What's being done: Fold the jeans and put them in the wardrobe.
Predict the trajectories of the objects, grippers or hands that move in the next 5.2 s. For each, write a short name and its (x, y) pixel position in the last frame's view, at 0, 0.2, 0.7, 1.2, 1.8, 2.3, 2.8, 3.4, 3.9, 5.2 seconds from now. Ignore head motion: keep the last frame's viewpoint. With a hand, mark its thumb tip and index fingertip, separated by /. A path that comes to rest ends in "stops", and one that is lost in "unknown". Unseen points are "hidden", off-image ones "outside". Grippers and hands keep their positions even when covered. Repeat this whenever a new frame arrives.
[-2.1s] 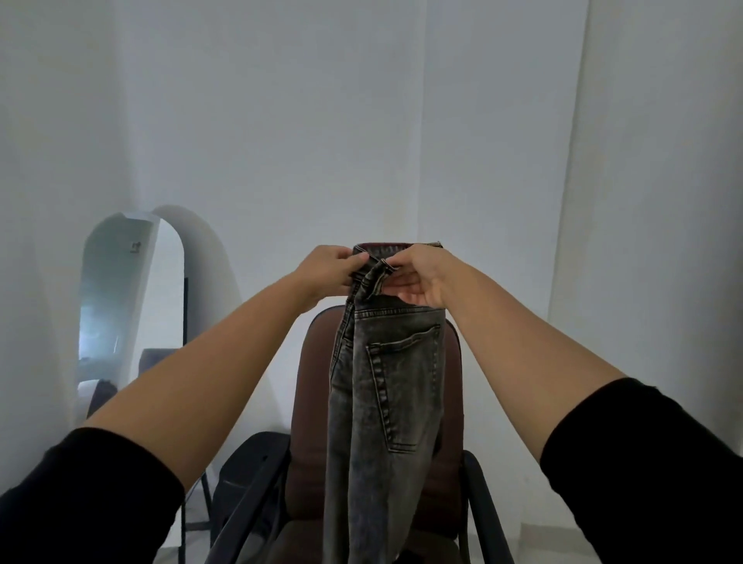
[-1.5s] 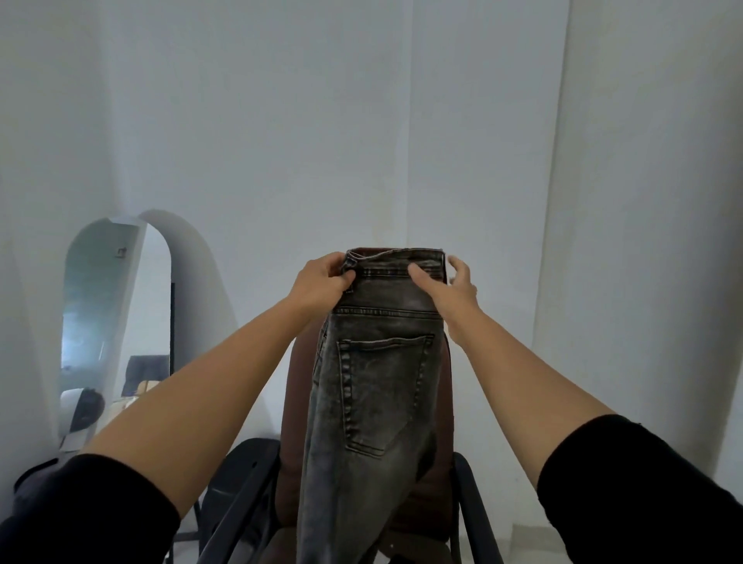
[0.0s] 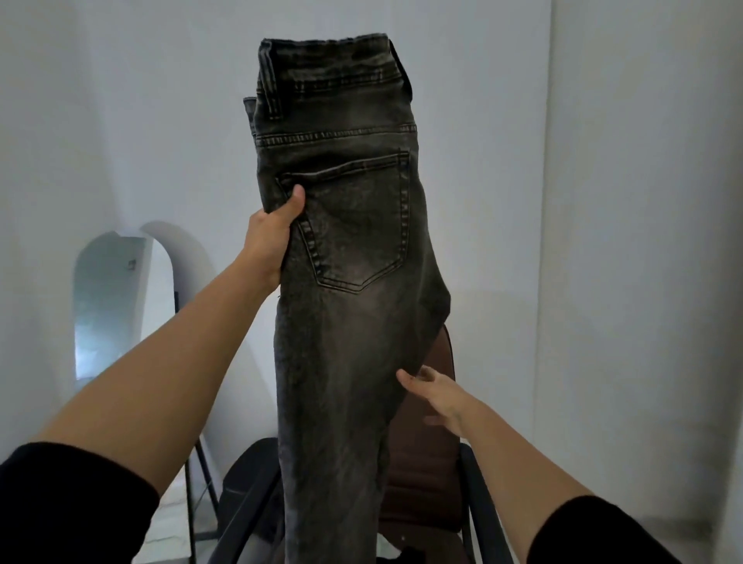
dark grey jeans: (346, 308) (350, 307) (363, 415) (405, 414) (375, 420) (343, 415) (358, 407) (347, 455) (356, 455) (383, 499)
left hand: (306, 186)/(315, 201) (303, 184)/(311, 201) (311, 229)/(318, 264) (288, 331)/(308, 369) (353, 281)/(368, 314) (348, 263)/(364, 287) (339, 327)/(333, 324) (337, 332)/(310, 312) (315, 360)/(321, 332) (357, 435)/(355, 427)
right hand: (394, 366)/(406, 363) (397, 364)/(397, 365) (395, 330)/(384, 342) (407, 265)/(399, 277) (426, 287)/(452, 301) (414, 326)/(417, 340) (422, 300)/(422, 312) (382, 338)/(409, 311) (385, 348)/(393, 337) (406, 428)/(406, 426)

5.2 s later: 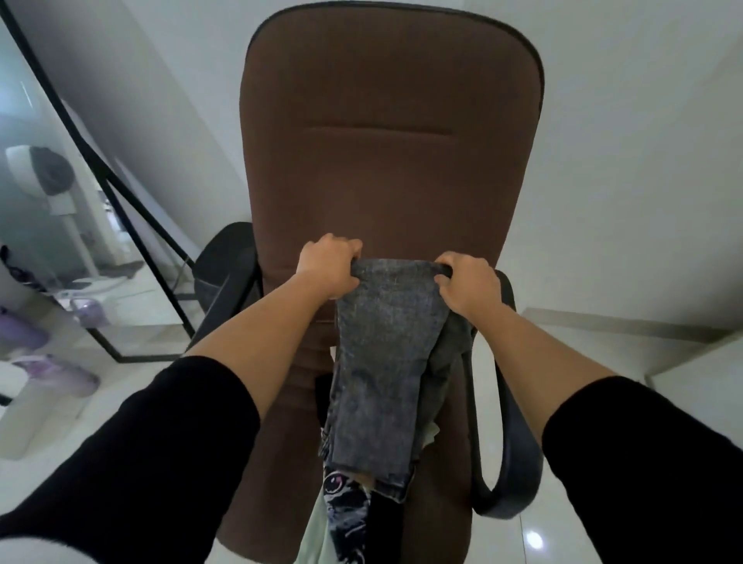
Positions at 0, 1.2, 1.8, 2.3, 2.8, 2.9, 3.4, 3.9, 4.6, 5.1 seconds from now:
dark grey jeans: (389, 366) (382, 411) (379, 373) (536, 243) outside outside hidden hidden hidden hidden
left hand: (356, 276)/(352, 262) (352, 434)/(325, 427) (327, 385)/(315, 372) (426, 213)/(382, 207) outside outside unknown
right hand: (437, 272)/(435, 265) (409, 407)/(439, 407) (405, 384)/(409, 377) (596, 273)/(577, 264) outside unknown

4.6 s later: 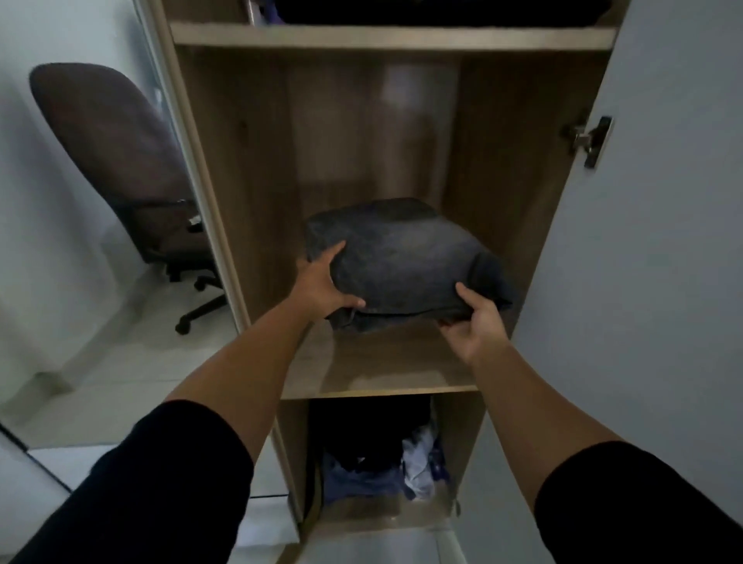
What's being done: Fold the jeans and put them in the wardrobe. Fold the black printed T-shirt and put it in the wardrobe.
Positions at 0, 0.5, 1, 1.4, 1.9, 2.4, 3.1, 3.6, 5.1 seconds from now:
dark grey jeans: (403, 262) (386, 277) (380, 265) (381, 262) (384, 259) (384, 259) (384, 259) (384, 259) hidden
left hand: (366, 302)/(340, 242) (355, 302)/(342, 272) (352, 274)/(348, 268) (349, 259)/(343, 264) (333, 293)/(349, 280) (295, 309)/(333, 279) unknown
right hand: (448, 287)/(451, 279) (420, 304)/(443, 293) (408, 276)/(412, 267) (400, 282)/(414, 267) (411, 304)/(418, 293) (418, 306)/(414, 293) (449, 163)/(411, 185) unknown

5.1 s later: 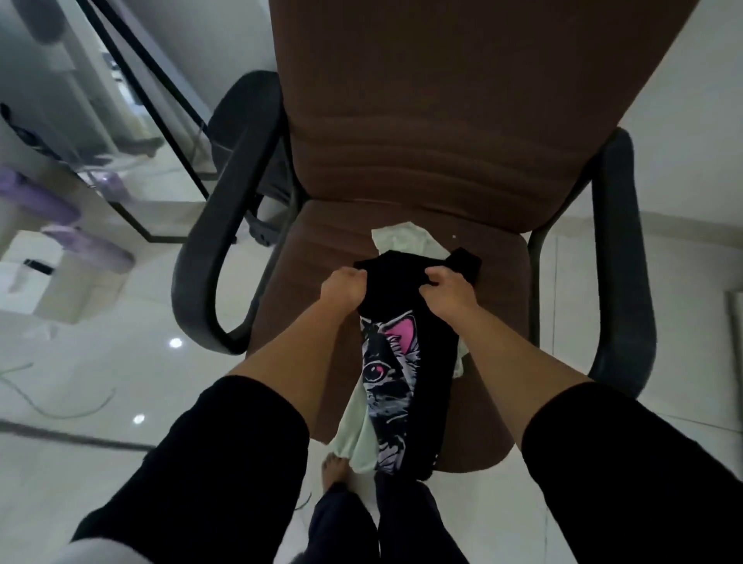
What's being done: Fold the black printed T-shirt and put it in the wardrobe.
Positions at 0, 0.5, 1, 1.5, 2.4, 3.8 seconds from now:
black printed T-shirt: (406, 355) (405, 354) (404, 341) (438, 319) hidden hidden
left hand: (361, 269)/(361, 279) (384, 269)/(366, 266) (398, 240)/(400, 241) outside/(485, 44) unknown
right hand: (422, 284)/(425, 269) (413, 284)/(420, 254) (425, 267)/(431, 259) (550, 105)/(594, 92) unknown

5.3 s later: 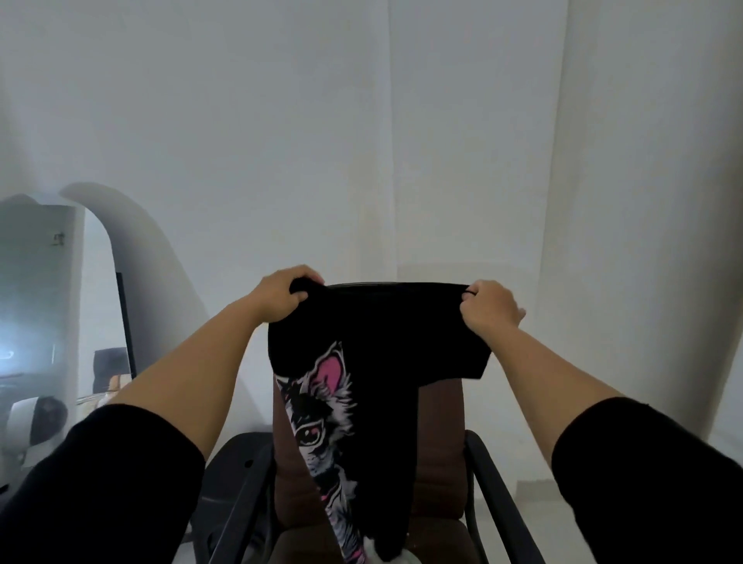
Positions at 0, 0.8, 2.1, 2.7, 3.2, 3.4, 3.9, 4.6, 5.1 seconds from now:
black printed T-shirt: (366, 395) (366, 412) (344, 404) (358, 427) (356, 507) (373, 563) outside outside (397, 538)
left hand: (304, 292)/(322, 284) (337, 290)/(346, 292) (337, 294)/(348, 281) (318, 302)/(317, 298) (313, 337)/(308, 327) (328, 380)/(308, 376) (419, 555)/(398, 473) (352, 460)/(349, 449) (359, 411)/(363, 397)
right hand: (473, 299)/(467, 302) (446, 297)/(449, 302) (399, 323)/(393, 325) (414, 313)/(406, 314) (413, 370)/(417, 355) (461, 372)/(457, 383) (505, 507)/(513, 484) (436, 442)/(434, 438) (427, 413)/(427, 414)

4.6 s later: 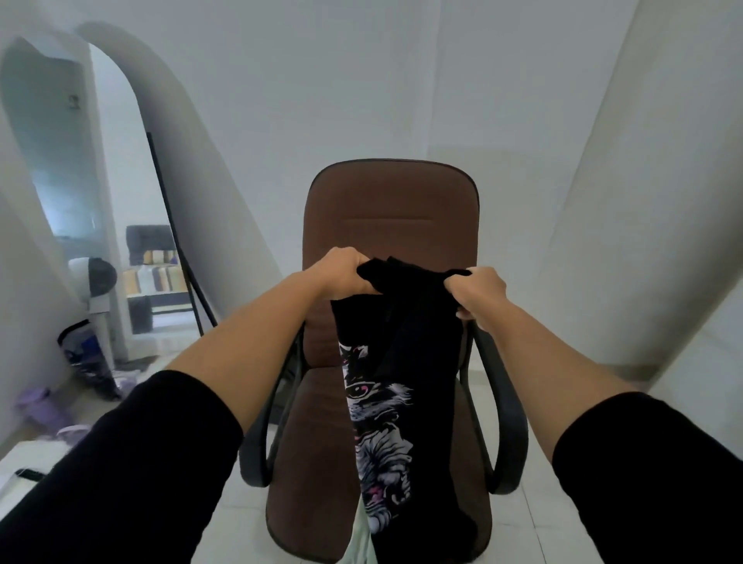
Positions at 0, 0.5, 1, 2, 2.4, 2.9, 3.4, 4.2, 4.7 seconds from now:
black printed T-shirt: (404, 407) (408, 367) (408, 415) (408, 449) (400, 399) (404, 447) (402, 453) (426, 351) (594, 340)
left hand: (383, 291)/(380, 285) (384, 276)/(388, 266) (376, 356)/(384, 348) (374, 376)/(367, 376) (369, 343)/(364, 342) (381, 451)/(369, 458) (384, 439)/(369, 455) (390, 307)/(410, 333) (557, 263)/(572, 311)
right hand: (454, 286)/(453, 284) (444, 282)/(444, 283) (426, 357)/(432, 353) (428, 381)/(432, 378) (427, 351)/(427, 339) (456, 456)/(448, 454) (422, 442)/(433, 457) (450, 355)/(460, 347) (684, 327)/(664, 346)

